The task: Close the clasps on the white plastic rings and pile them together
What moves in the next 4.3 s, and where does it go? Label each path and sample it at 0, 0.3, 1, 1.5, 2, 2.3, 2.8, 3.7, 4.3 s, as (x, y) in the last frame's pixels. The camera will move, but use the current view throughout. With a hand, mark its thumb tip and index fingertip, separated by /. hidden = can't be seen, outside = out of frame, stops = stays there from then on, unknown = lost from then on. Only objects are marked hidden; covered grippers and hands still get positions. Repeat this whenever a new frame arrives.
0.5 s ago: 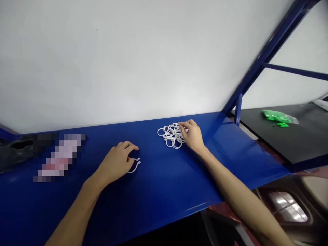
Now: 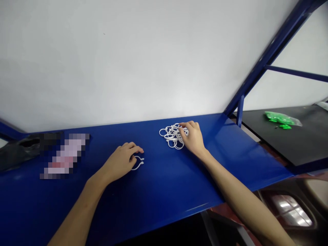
white plastic clasp ring: (136, 163) (146, 162) (156, 158) (157, 153) (181, 127) (176, 125) stops
left hand: (135, 155)/(144, 154) (145, 155)/(144, 159) (151, 156)/(152, 162) (154, 153)/(154, 155) (148, 150)/(148, 146) stops
right hand: (180, 127)/(179, 125) (164, 143)/(163, 142) (160, 156)/(157, 161) (161, 150)/(156, 151) (184, 126)/(182, 124) (155, 161)/(152, 153) (152, 181)/(148, 166) (155, 164)/(153, 157) (179, 136)/(174, 133)

